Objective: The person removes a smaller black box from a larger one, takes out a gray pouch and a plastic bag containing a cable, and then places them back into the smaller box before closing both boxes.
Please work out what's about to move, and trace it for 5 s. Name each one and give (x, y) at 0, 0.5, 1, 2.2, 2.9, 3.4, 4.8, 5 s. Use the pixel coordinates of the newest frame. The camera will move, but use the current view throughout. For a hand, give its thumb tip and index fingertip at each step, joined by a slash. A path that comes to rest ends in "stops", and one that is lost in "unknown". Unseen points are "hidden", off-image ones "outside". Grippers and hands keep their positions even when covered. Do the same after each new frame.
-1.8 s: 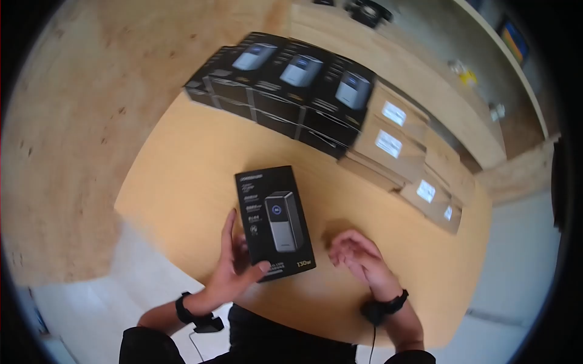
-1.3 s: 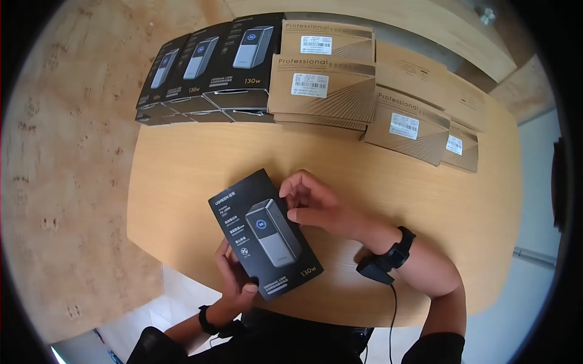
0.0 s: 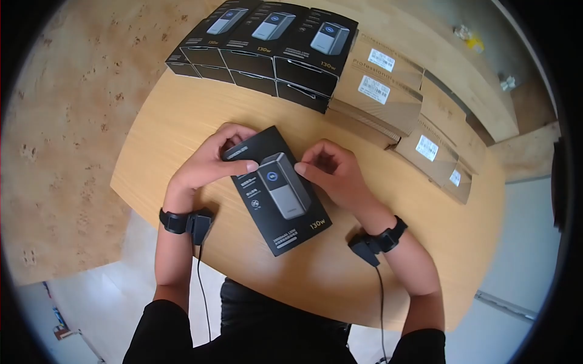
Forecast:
black printed outer box sleeve: (278, 189) (269, 185) (238, 132) (169, 146) stops
black inner box with hinged lid: hidden (297, 242) (291, 168) (320, 207) (315, 205) (308, 204) (311, 195) (311, 196)
left hand: (256, 165)/(257, 140) (243, 149)/(239, 150) (190, 114)/(194, 127) (295, 212)/(279, 214) (284, 201)/(272, 210) (278, 205)/(271, 146) (269, 185)/(264, 188) (282, 191)/(269, 192)
right hand: (300, 167)/(305, 165) (307, 161)/(304, 153) (281, 195)/(298, 116) (343, 210)/(364, 206) (340, 206)/(354, 208) (354, 201)/(347, 155) (353, 211)/(354, 198) (332, 210)/(334, 186)

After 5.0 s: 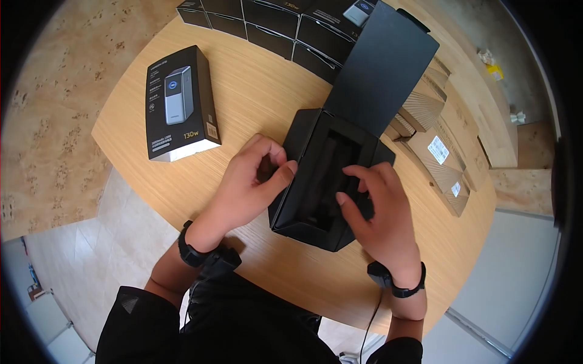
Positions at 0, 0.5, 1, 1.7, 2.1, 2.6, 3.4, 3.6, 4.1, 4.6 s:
black inner box with hinged lid: (326, 179) (327, 187) (336, 203) stops
gray drawstring pouch: (325, 181) (324, 183) (341, 187) (385, 179) (441, 189) (428, 205) (452, 219) (435, 242) (447, 235) (459, 228)
left hand: (294, 169)/(279, 169) (286, 200)/(268, 177) (346, 115)/(357, 48) (409, 131)/(384, 86) (442, 204)/(420, 161) (426, 199)/(410, 174) (450, 166)/(441, 158) (460, 190)/(455, 178) (456, 212)/(452, 193) (460, 265)/(483, 207)
right hand: (343, 199)/(350, 174) (338, 173)/(350, 166) (377, 183)/(389, 173) (416, 156)/(430, 155) (462, 158)/(473, 167) (444, 170)/(460, 176) (462, 211)/(475, 191) (419, 209)/(415, 184) (396, 186)/(404, 167) (415, 205)/(427, 168)

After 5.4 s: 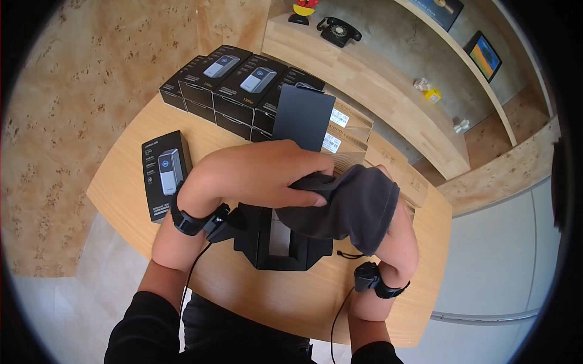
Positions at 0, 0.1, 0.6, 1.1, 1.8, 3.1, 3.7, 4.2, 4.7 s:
gray drawstring pouch: (344, 206) (345, 205) (345, 200) (347, 206) (309, 189) (344, 172) stops
clear plastic bag: hidden hidden hidden hidden (383, 207) (323, 206) (328, 214) (329, 212) (350, 192)
black earphone cable: hidden hidden hidden hidden (380, 217) (315, 206) hidden hidden hidden
left hand: (322, 203)/(317, 183) (323, 201)/(316, 180) (316, 202)/(316, 170) (298, 202)/(301, 175) (291, 168)/(282, 146) (324, 178)/(326, 176) (344, 210)/(312, 201) (329, 205)/(316, 202) (333, 200)/(316, 195)
right hand: (344, 221)/(352, 188) (343, 218)/(353, 184) (341, 209)/(353, 174) (388, 209)/(382, 186) (416, 192)/(411, 191) (348, 205)/(348, 205) (344, 202)/(345, 203) (344, 198)/(347, 203) (347, 192)/(353, 202)

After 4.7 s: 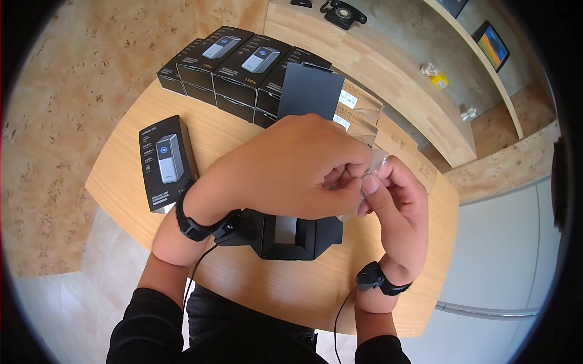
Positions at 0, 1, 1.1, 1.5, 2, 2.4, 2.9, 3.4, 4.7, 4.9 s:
clear plastic bag: (364, 177) (359, 153) (354, 157) (352, 167) (356, 182) (358, 196) (359, 177) (357, 155) (326, 188) (308, 204)
black earphone cable: hidden hidden (349, 161) (349, 169) (343, 188) (338, 205) (354, 179) (363, 156) (371, 190) (370, 175)
left hand: (346, 186)/(328, 180) (332, 152)/(319, 156) (323, 148)/(308, 154) (323, 162)/(308, 164) (354, 183)/(340, 184) (375, 155)/(358, 142) (362, 139)/(351, 146) (350, 125)/(341, 123) (357, 209)/(366, 177) (357, 186)/(355, 166)
right hand: (361, 178)/(367, 188) (359, 166)/(367, 183) (365, 167)/(374, 184) (363, 173)/(377, 172) (344, 195)/(344, 188) (356, 188)/(360, 179) (380, 170)/(389, 160) (414, 166)/(416, 164) (417, 166)/(415, 166) (433, 163)/(413, 152)

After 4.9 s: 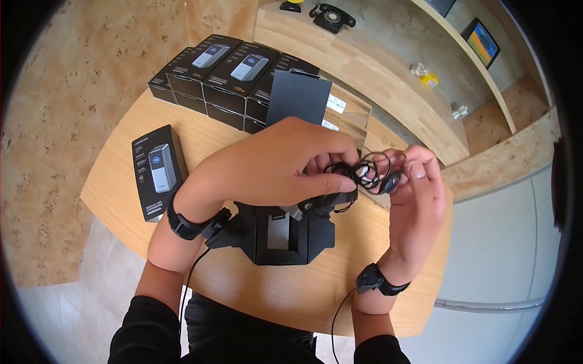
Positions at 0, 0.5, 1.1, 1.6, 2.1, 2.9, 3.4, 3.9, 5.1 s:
clear plastic bag: (296, 209) (294, 193) stops
black earphone cable: (357, 178) (350, 120) (341, 142) (348, 146) (338, 139) (332, 124) (334, 125) (333, 116) (330, 118)
left hand: (344, 190)/(342, 170) (339, 125)/(345, 114) (338, 159)/(327, 145) (337, 151)/(326, 139) (345, 145)/(337, 139) (339, 124)/(326, 122) (336, 128)/(324, 123) (352, 134)/(352, 130) (330, 120)/(326, 114)
right hand: (420, 163)/(400, 154) (342, 180)/(340, 163) (361, 175)/(353, 160) (378, 162)/(360, 171) (343, 187)/(344, 166) (358, 168)/(353, 158) (346, 181)/(354, 151) (349, 176)/(350, 154) (339, 185)/(344, 162)

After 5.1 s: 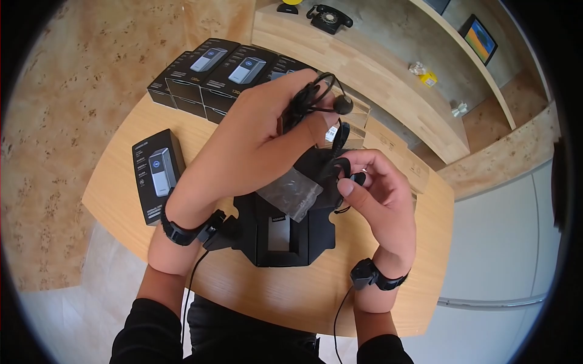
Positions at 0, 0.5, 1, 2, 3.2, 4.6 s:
clear plastic bag: (291, 193) (291, 193) (291, 193) (291, 193) (266, 162) (329, 181)
black earphone cable: (326, 118) (326, 119) (348, 132) (359, 168) (405, 148) (366, 175)
left hand: (326, 120)/(323, 114) (321, 114)/(307, 112) (327, 136)/(333, 112) (324, 168)/(347, 152) (295, 215)/(325, 184) (332, 205)/(341, 153)
right hand: (337, 185)/(341, 162) (343, 182)/(355, 154) (341, 182)/(356, 148) (354, 181)/(364, 150) (422, 151)/(418, 128) (369, 178)/(376, 157)

